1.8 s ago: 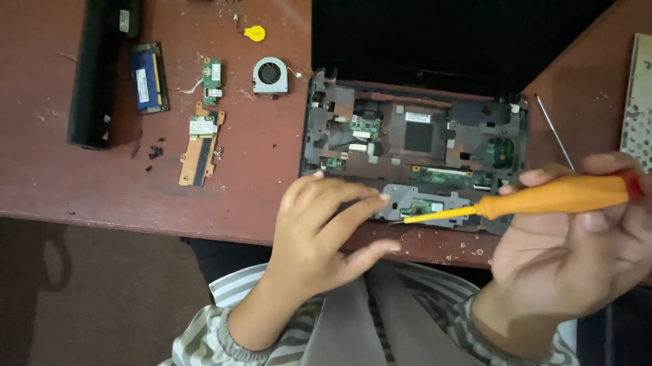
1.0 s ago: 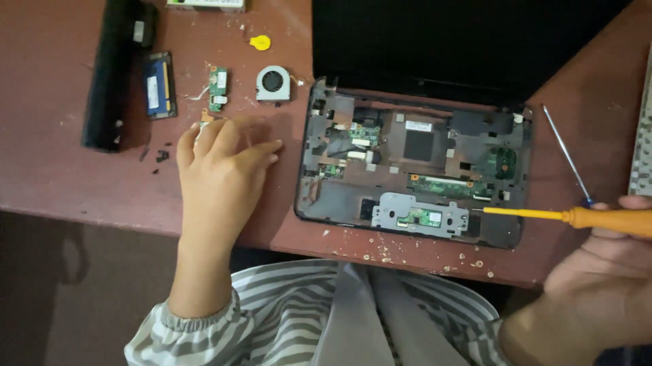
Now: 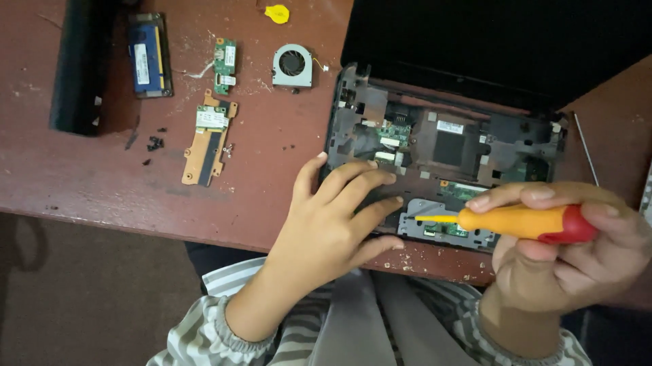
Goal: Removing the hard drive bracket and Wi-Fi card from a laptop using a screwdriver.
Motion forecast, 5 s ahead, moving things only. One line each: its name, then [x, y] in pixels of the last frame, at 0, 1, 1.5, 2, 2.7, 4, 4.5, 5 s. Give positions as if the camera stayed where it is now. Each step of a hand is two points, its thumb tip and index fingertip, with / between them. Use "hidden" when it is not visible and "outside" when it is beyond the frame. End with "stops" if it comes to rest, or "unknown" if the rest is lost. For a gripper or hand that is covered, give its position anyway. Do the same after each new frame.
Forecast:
yellow screwdriver with red cap: [504, 221] [513, 218] [508, 218] [502, 218] [477, 228] [483, 218] [485, 220] [469, 219]
right hand: [533, 241]/[589, 208] [551, 235]/[600, 195] [546, 236]/[590, 195] [527, 238]/[592, 198] [499, 266]/[494, 225] [463, 222]/[493, 193] [470, 227]/[509, 207] [495, 228]/[487, 207]

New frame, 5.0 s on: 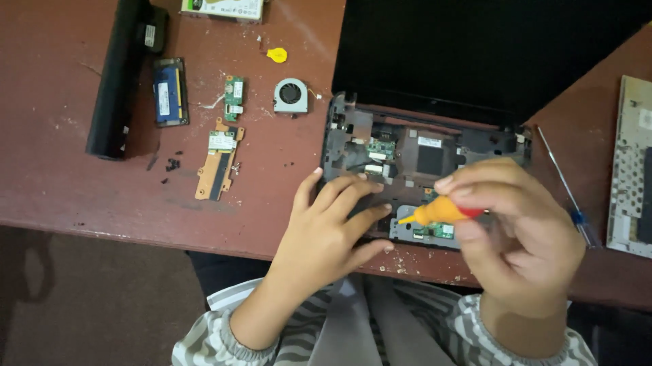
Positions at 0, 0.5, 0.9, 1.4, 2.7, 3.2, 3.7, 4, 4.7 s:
yellow screwdriver with red cap: [440, 211] [448, 215] [447, 214] [446, 220] [443, 205] [479, 199] [492, 203] [560, 222] [580, 247]
tiny black screw: hidden hidden hidden hidden hidden [395, 226] [317, 181] [287, 164] [293, 162]
left hand: [391, 244]/[383, 211] [387, 241]/[380, 209] [390, 239]/[382, 207] [390, 242]/[382, 209] [390, 239]/[381, 207] [393, 245]/[384, 211] [349, 199]/[344, 201] [282, 157]/[281, 166] [388, 236]/[374, 178]
right hand: [461, 217]/[453, 200] [482, 216]/[472, 199] [483, 213]/[463, 203] [481, 233]/[461, 218] [434, 206]/[454, 180] [496, 197]/[514, 162] [524, 208]/[566, 174] [615, 243]/[584, 218] [627, 258]/[610, 242]

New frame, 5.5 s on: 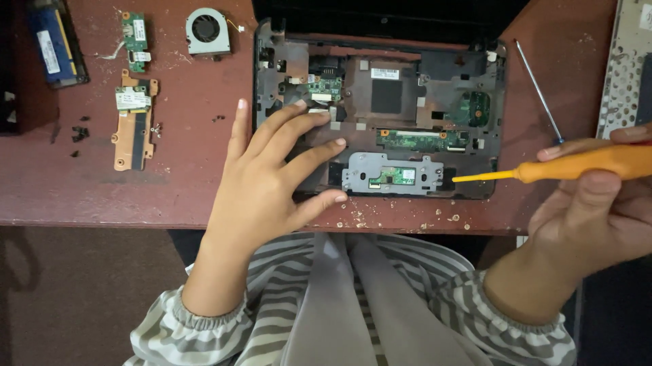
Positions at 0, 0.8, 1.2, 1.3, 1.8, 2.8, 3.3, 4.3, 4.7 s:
yellow screwdriver with red cap: [560, 168] [542, 135] [522, 123] [533, 146] [516, 177] [542, 170] [542, 172] [535, 164] [539, 162]
right hand: [606, 175]/[607, 147] [519, 117]/[558, 118] [508, 109]/[555, 97] [512, 145]/[525, 138] [545, 187]/[562, 164] [617, 191]/[565, 145] [631, 180]/[580, 157] [602, 195]/[584, 158] [617, 176]/[590, 169]

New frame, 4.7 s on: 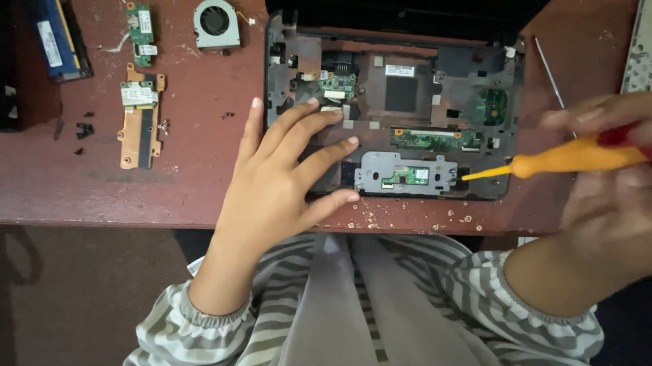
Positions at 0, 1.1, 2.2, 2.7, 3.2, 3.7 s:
yellow screwdriver with red cap: [560, 159] [556, 168] [556, 161] [567, 168] [529, 179] [573, 179]
left hand: [362, 192]/[349, 145] [360, 193]/[349, 145] [360, 193]/[348, 146] [370, 208]/[353, 159] [356, 186]/[316, 171] [239, 118]/[229, 103]
right hand: [644, 174]/[615, 167] [626, 179]/[597, 148] [594, 151]/[593, 138] outside/[626, 155] [637, 198]/[610, 151] [638, 205]/[610, 192]

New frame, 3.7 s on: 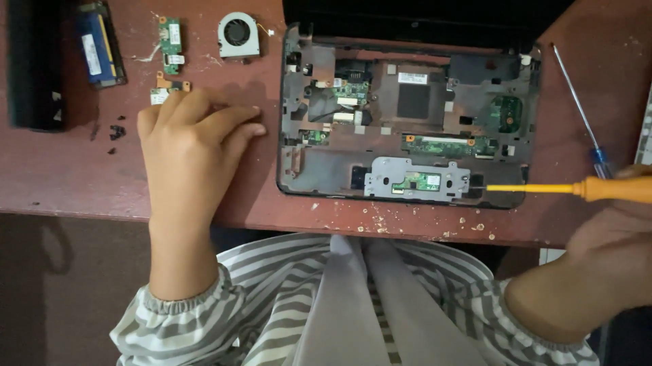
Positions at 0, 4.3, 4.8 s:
yellow screwdriver with red cap: [596, 189] [560, 245] [610, 257]
laptop top cover with touchpad board: [409, 127] [409, 127] [448, 141]
left hand: [258, 123]/[249, 109] [359, 207]/[330, 136] [355, 239]/[314, 129]
right hand: outside/[637, 203] [568, 205]/[575, 192] [446, 229]/[449, 182]

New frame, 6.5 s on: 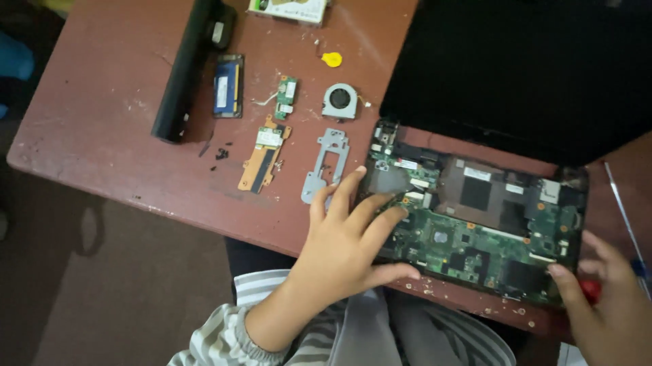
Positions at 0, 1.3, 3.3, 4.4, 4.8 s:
yellow screwdriver with red cap: [591, 290] outside hidden hidden hidden
left hand: [422, 274]/[402, 210] [260, 176]/[237, 164] [266, 121]/[263, 128] [272, 132]/[269, 122] [306, 111]/[273, 99]
right hand: [557, 266]/[587, 232] outside unknown

